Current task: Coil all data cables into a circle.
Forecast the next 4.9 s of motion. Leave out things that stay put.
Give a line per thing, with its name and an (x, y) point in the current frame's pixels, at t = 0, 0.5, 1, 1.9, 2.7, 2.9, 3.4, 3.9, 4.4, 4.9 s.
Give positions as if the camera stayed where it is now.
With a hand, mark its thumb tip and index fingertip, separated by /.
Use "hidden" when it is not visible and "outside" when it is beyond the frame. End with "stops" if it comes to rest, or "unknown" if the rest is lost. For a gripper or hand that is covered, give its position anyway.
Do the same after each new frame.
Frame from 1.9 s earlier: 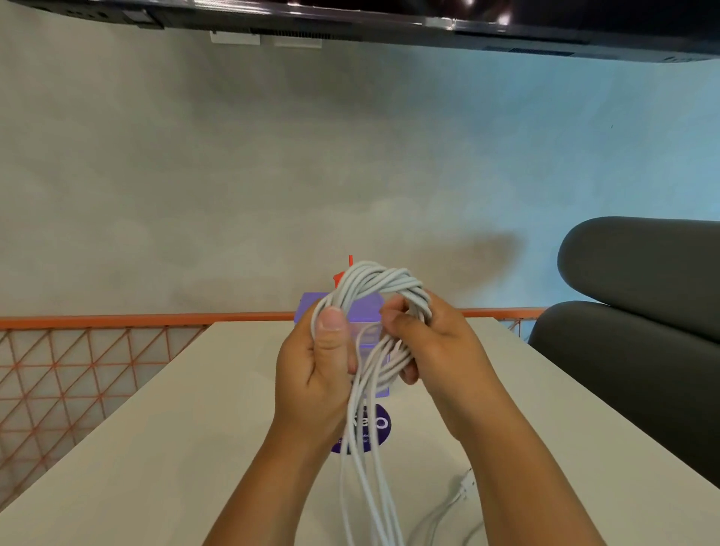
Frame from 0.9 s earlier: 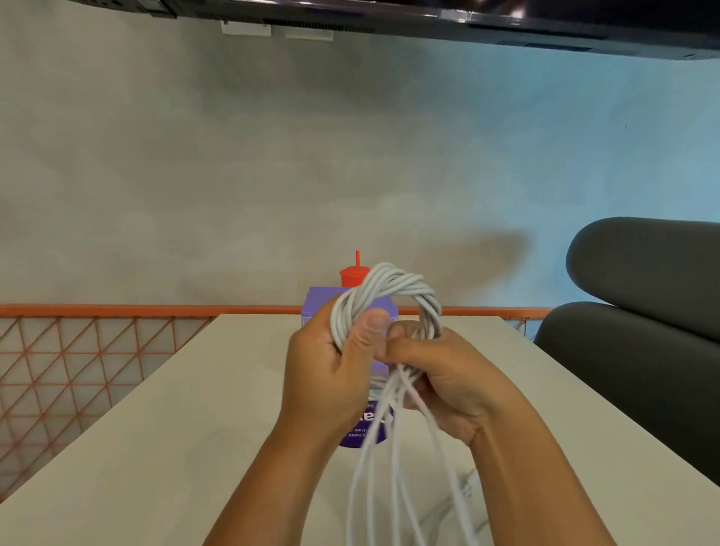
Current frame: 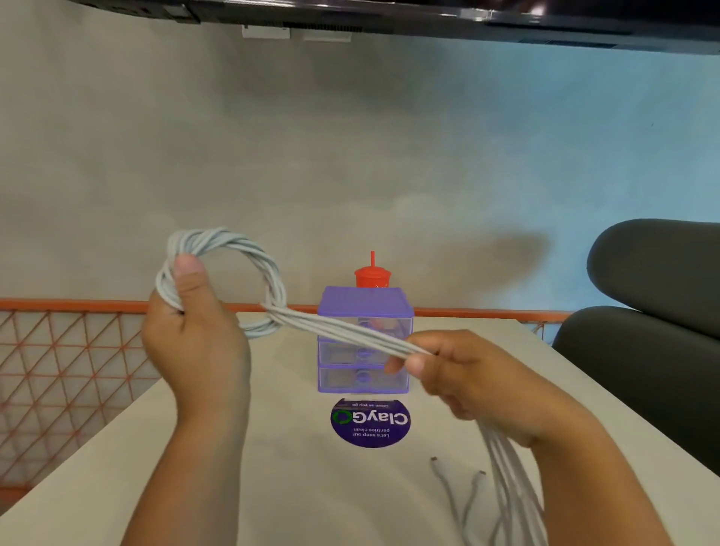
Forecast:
bundle of white data cables: (279, 313) (328, 313) (355, 326) (328, 326) (362, 356) (355, 302) (269, 284) (271, 274) (245, 279) (251, 288)
left hand: (176, 255)/(214, 293) (228, 269)/(270, 312) (284, 273)/(316, 312) (284, 286)/(290, 319) (353, 314)/(344, 282) (336, 302)/(327, 261) (268, 276)/(267, 282) (275, 276)/(270, 267) (244, 287)/(235, 277) (253, 295)/(241, 280)
right hand: (387, 352)/(379, 371) (586, 288)/(606, 315) (503, 416)/(506, 421) (585, 397)/(592, 418) unknown

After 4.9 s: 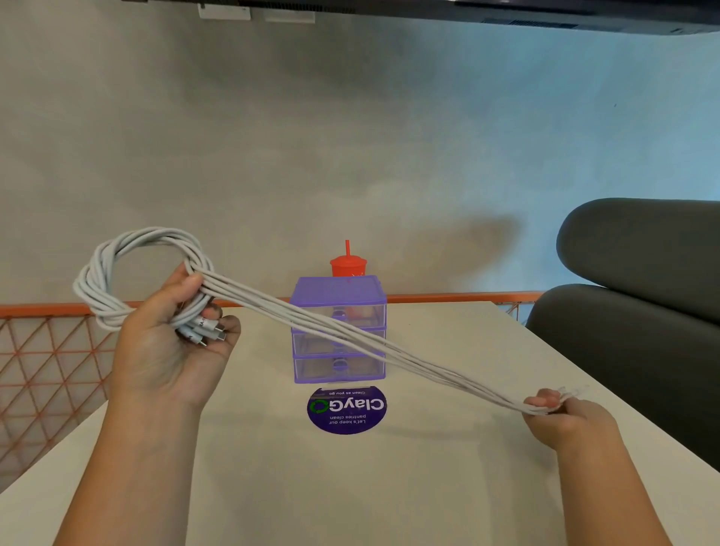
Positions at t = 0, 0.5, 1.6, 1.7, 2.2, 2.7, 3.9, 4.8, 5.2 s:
bundle of white data cables: (208, 281) (301, 302) (404, 359) (414, 365) (398, 362) (396, 369) (396, 352) (345, 330) (333, 322)
left hand: (201, 287)/(192, 272) (283, 322)/(304, 279) (403, 355)/(412, 316) (414, 353)/(421, 307) (403, 350)/(419, 304) (399, 350)/(423, 316) (398, 341)/(415, 347) (256, 291)/(273, 322) (244, 278)/(268, 311)
right hand: (568, 406)/(562, 391) (474, 339)/(472, 349) (373, 334)/(387, 254) (377, 332)/(405, 243) (366, 308)/(381, 239) (370, 307)/(362, 271) (611, 234)/(610, 252) (588, 242)/(562, 243) (624, 258)/(605, 269)

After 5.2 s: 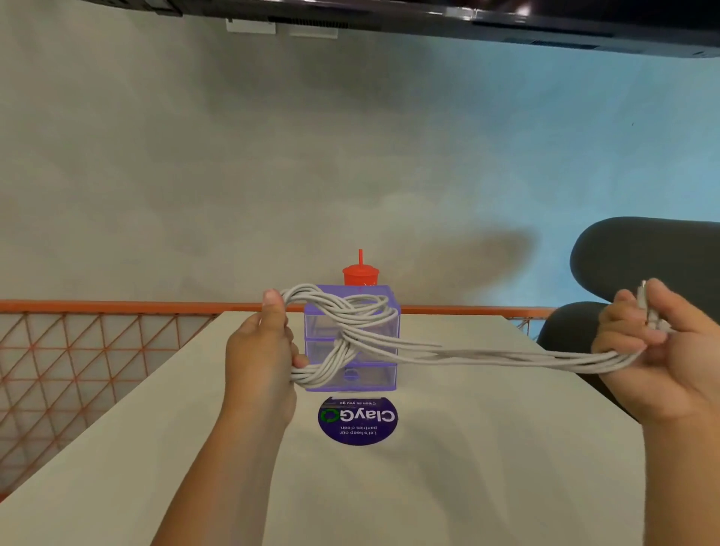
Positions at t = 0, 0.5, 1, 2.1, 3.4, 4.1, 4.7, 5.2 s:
bundle of white data cables: (354, 332) (387, 328) (442, 339) (397, 347) (376, 374) (379, 384) (387, 386) (380, 354)
left hand: (268, 286)/(290, 319) (315, 278)/(336, 321) (368, 278)/(379, 321) (348, 278)/(363, 324) (353, 284)/(330, 321) (375, 287)/(393, 320) (418, 311)/(392, 298) (344, 274)/(359, 284)
right hand: (652, 281)/(631, 291) (457, 357)/(463, 272) (441, 275)/(433, 319) (361, 355)/(366, 249) (363, 313)/(366, 243) (383, 343)/(376, 261) (410, 367)/(374, 315) (368, 335)/(370, 284)

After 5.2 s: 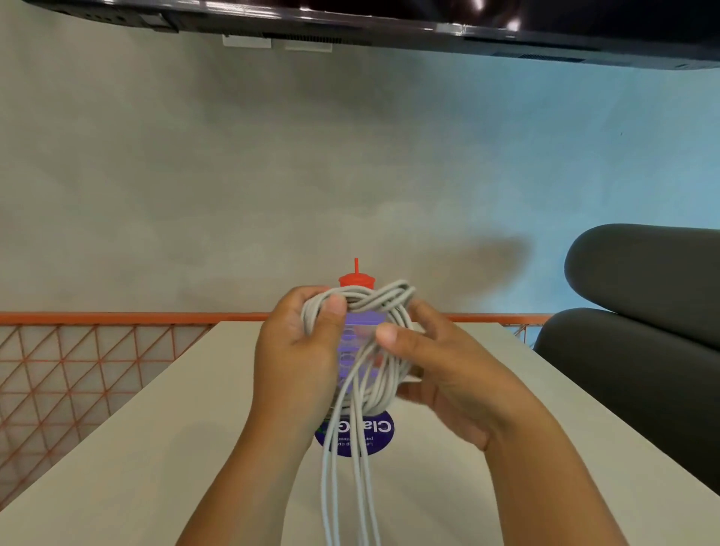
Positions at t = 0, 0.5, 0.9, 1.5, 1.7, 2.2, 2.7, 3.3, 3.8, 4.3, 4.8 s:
bundle of white data cables: (371, 366) (358, 328) (366, 362) (374, 361) (374, 355) (379, 355) (386, 353) (395, 367) (416, 399) (366, 384) (364, 408)
left hand: (336, 286)/(350, 296) (291, 277)/(311, 283) (332, 280)/(342, 284) (347, 292)/(357, 302) (353, 293)/(367, 308) (358, 292)/(376, 311) (366, 317)/(366, 356) (389, 352)/(403, 363) (425, 347)/(409, 319) (362, 300)/(382, 335) (384, 320)/(358, 368)
right hand: (358, 347)/(362, 295) (400, 298)/(375, 309) (363, 347)/(347, 330) (381, 334)/(408, 249) (385, 335)/(384, 271) (400, 349)/(376, 324) (392, 355)/(375, 331) (402, 372)/(381, 355) (383, 372)/(353, 353) (369, 354)/(341, 322) (370, 372)/(353, 364)

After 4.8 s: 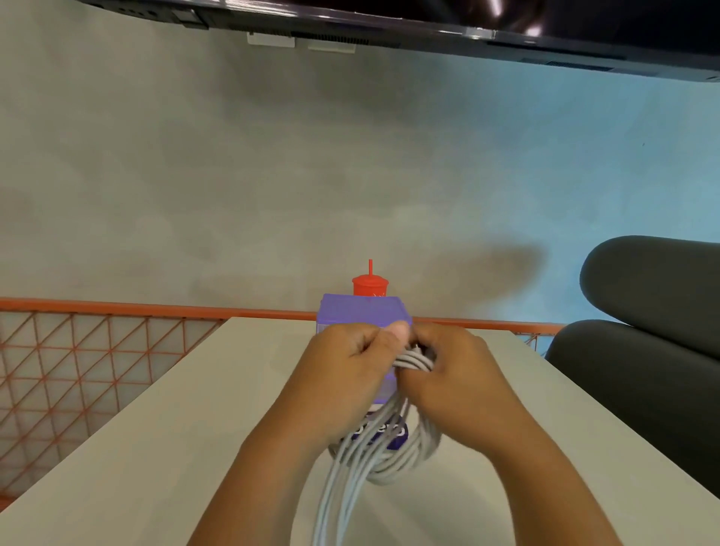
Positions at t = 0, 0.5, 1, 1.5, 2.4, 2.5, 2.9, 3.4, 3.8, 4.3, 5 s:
bundle of white data cables: (394, 411) (409, 423) (391, 425) (430, 375) (463, 372) (459, 372) (507, 359) (471, 364) (420, 312) (407, 299) (426, 295)
left hand: (418, 323)/(389, 370) (417, 333)/(423, 357) (398, 333)/(396, 369) (416, 358)/(379, 305) (469, 401)/(461, 444) (471, 419)/(448, 455) (460, 323)/(478, 389) (429, 312)/(467, 346) (387, 277)/(399, 294) (332, 261)/(366, 288) (412, 320)/(388, 297)
right hand: (398, 375)/(382, 366) (409, 388)/(383, 369) (397, 370)/(370, 327) (442, 328)/(435, 317) (469, 313)/(476, 322) (450, 322)/(456, 327) (522, 318)/(538, 328) (455, 342)/(459, 303) (384, 322)/(374, 314) (406, 299)/(388, 325) (415, 299)/(415, 336)

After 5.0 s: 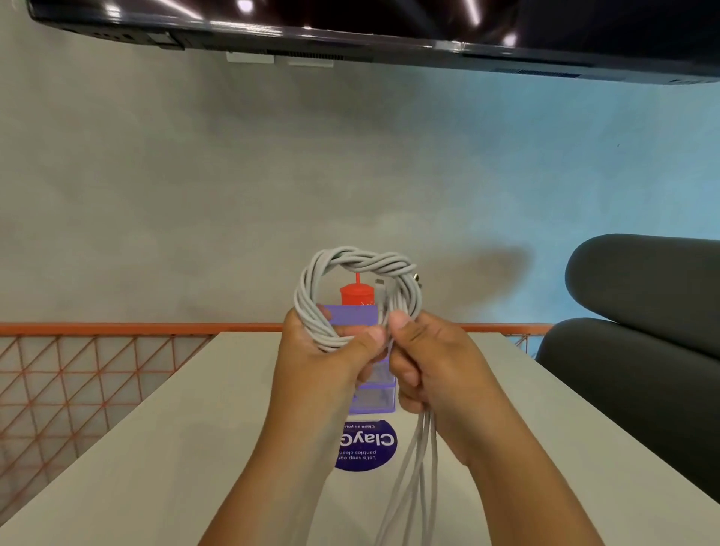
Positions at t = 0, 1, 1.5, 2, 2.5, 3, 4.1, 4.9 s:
bundle of white data cables: (396, 306) (389, 319) (400, 312) (378, 384) (399, 382) (429, 404) (347, 334) (360, 334)
left hand: (383, 331)/(359, 309) (375, 321)/(370, 324) (388, 332)/(375, 330) (429, 416)/(412, 365) (389, 352)/(398, 378) (396, 365)/(416, 367) (267, 307)/(259, 294) (286, 301)/(279, 301)
right hand: (386, 309)/(386, 347) (403, 297)/(370, 320) (409, 302)/(383, 299) (375, 389)/(369, 361) (368, 387)/(348, 346) (438, 368)/(409, 375) (406, 366)/(410, 398) (483, 417)/(484, 407)

